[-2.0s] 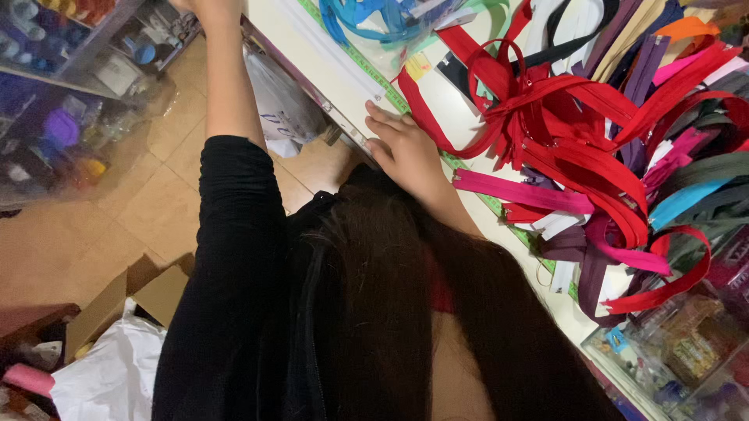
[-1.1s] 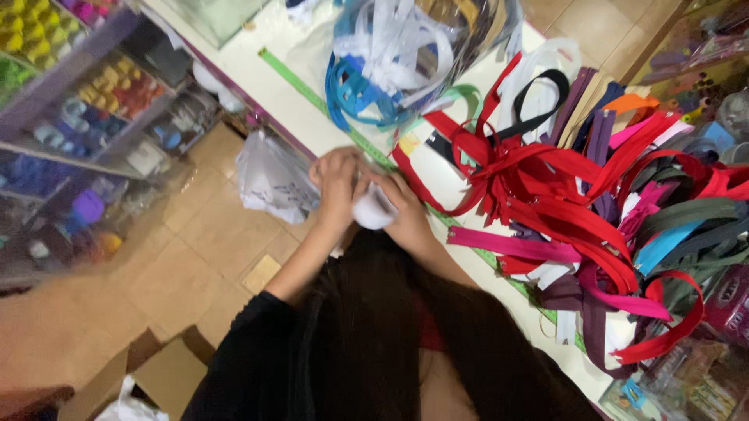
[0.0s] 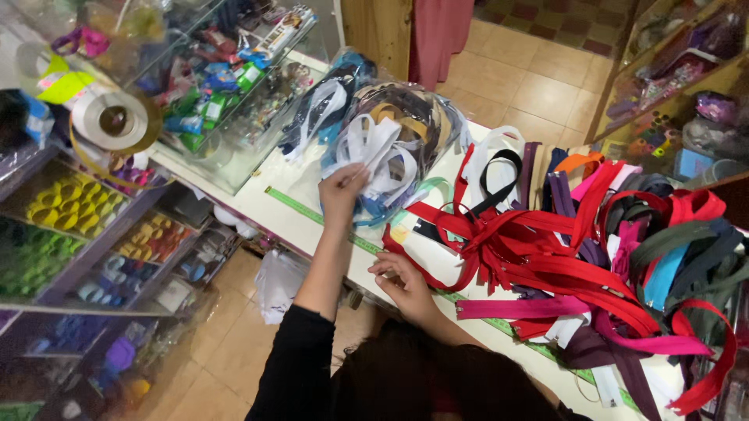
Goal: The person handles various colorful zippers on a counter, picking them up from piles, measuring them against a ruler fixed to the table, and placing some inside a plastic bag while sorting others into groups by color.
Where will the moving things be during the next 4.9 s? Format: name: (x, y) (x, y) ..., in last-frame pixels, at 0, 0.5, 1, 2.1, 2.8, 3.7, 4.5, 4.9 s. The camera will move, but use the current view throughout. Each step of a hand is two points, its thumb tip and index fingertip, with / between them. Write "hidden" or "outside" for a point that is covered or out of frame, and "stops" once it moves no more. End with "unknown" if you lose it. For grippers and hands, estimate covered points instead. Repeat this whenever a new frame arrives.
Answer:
white zipper: (377, 143) (387, 131) (383, 143) hidden hidden hidden hidden hidden
white zipper: hidden hidden hidden hidden (559, 322) hidden (516, 319) (553, 296)
bright pink zipper: (556, 308) (556, 308) (556, 308) (580, 305) (559, 296) (565, 297) (533, 301) (533, 301)
left hand: (369, 173)/(361, 167) (392, 161)/(394, 153) (354, 222)/(351, 206) (506, 320)/(521, 322) (500, 324)/(511, 314) (429, 262)/(436, 261) (510, 309)/(501, 309) (444, 291)/(440, 287)
right hand: (376, 279)/(377, 254) (377, 279)/(375, 257) (375, 278)/(372, 276) (565, 333)/(561, 322) (575, 323)/(562, 301) (487, 280)/(489, 282) (566, 371)/(542, 349) (715, 337)/(701, 341)

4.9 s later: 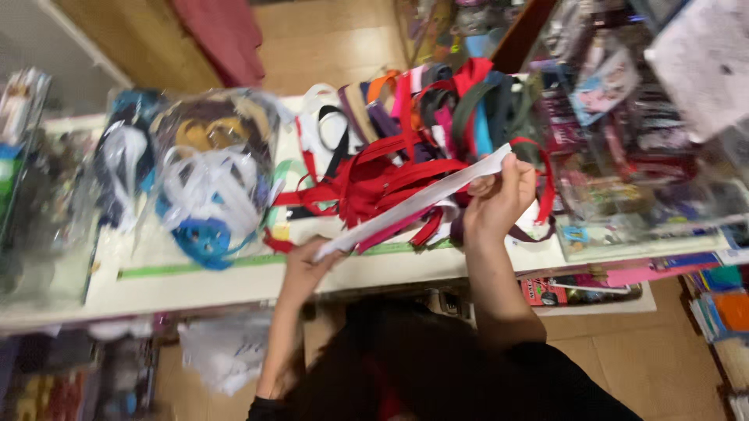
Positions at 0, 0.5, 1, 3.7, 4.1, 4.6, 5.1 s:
white zipper: (415, 201) (267, 247) (222, 287) (210, 279) (244, 257) (237, 253) (190, 167)
left hand: (338, 255)/(333, 253) (177, 297)/(177, 294) (144, 299)/(148, 302) unknown
right hand: (511, 159)/(509, 167) (333, 209)/(340, 197) (297, 267)/(303, 277) (303, 296)/(280, 282) (299, 301)/(280, 282) (300, 303)/(285, 294) (306, 298)/(299, 296)

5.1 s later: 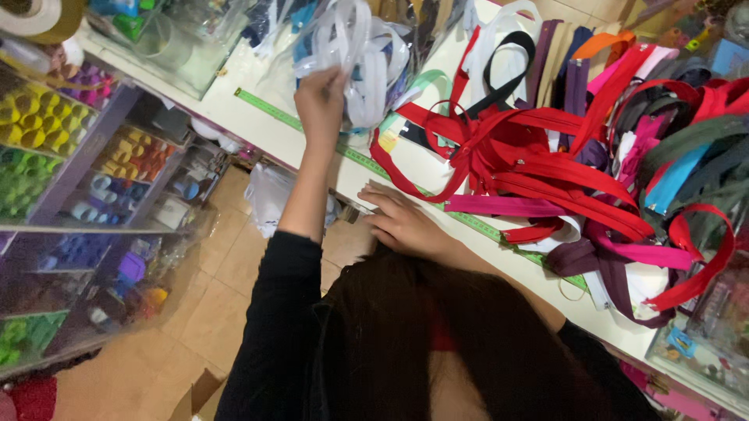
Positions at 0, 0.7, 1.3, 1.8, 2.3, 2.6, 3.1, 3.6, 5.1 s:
white zipper: (345, 35) (380, 18) (380, 18) hidden hidden hidden hidden hidden hidden
white zipper: hidden hidden hidden (627, 156) (572, 147) (502, 186) (325, 157) (301, 146) (344, 144)
left hand: (343, 75)/(343, 72) (344, 97)/(343, 84) (419, 184)/(428, 181) (468, 224)/(482, 228) (461, 202)/(471, 182) (403, 174)/(407, 166) (250, 135)/(255, 147) (241, 101)/(240, 112) (348, 177)/(347, 179)
right hand: (371, 225)/(367, 220) (379, 224)/(376, 211) (525, 188)/(520, 179) (614, 165)/(632, 159) (582, 140)/(573, 136) (412, 179)/(418, 137) (380, 176)/(382, 166) (369, 218)/(360, 196) (364, 219)/(355, 192)

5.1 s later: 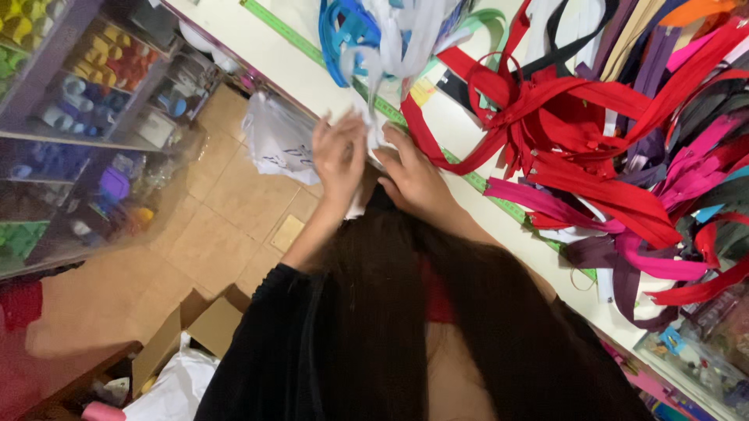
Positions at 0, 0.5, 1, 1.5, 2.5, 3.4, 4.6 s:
white zipper: (367, 88) (366, 97) (338, 25) outside hidden hidden hidden
white zipper: (605, 284) (605, 284) (605, 284) (605, 284) hidden (610, 271) (531, 210)
left hand: (367, 129)/(365, 131) (379, 139)/(369, 143) (370, 71)/(350, 66) outside (456, 158)/(460, 152) (578, 281)/(610, 268) (450, 178)/(455, 166)
right hand: (377, 178)/(372, 147) (372, 190)/(368, 163) (374, 205)/(363, 184) (406, 181)/(394, 173) (634, 282)/(622, 276) (628, 305)/(636, 312) (658, 287)/(657, 288)

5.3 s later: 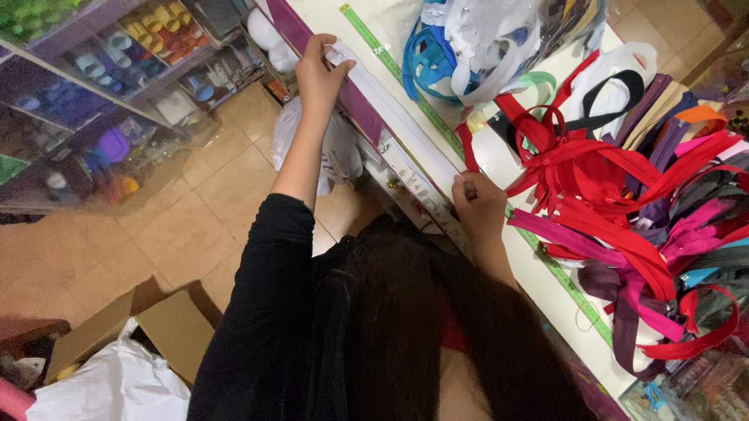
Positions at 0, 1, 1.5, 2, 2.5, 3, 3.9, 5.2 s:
white zipper: (398, 119) (392, 86) (407, 93) (411, 94) (459, 112) (440, 91) outside hidden
left hand: (353, 62)/(334, 43) (342, 17)/(335, 21) unknown
right hand: (460, 179)/(459, 181) (429, 172)/(438, 146) (434, 175)/(439, 144) (434, 177)/(446, 146) (433, 175)/(446, 163) (439, 174)/(446, 144) (449, 176)/(449, 170) (586, 280)/(629, 269)

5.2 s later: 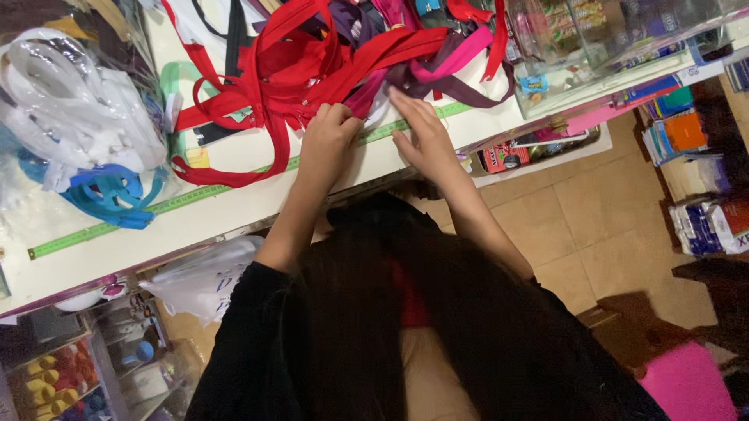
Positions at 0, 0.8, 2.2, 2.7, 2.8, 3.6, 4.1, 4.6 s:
white zipper: (377, 113) (264, 156) (118, 262) (116, 250) (119, 250) (210, 244) (194, 239) (151, 207)
left hand: (358, 129)/(357, 128) (183, 171)/(182, 171) (50, 273)/(7, 287) (40, 267)/(17, 273) (42, 267)/(21, 273) (180, 234)/(172, 245) (194, 223)/(178, 223) (97, 229)/(89, 234)
right hand: (394, 131)/(388, 95) (346, 141)/(338, 138) (227, 244)/(203, 237) (230, 240)/(202, 228) (231, 238)/(203, 227) (237, 237)/(203, 227) (193, 230)/(184, 219) (183, 224)/(177, 208)

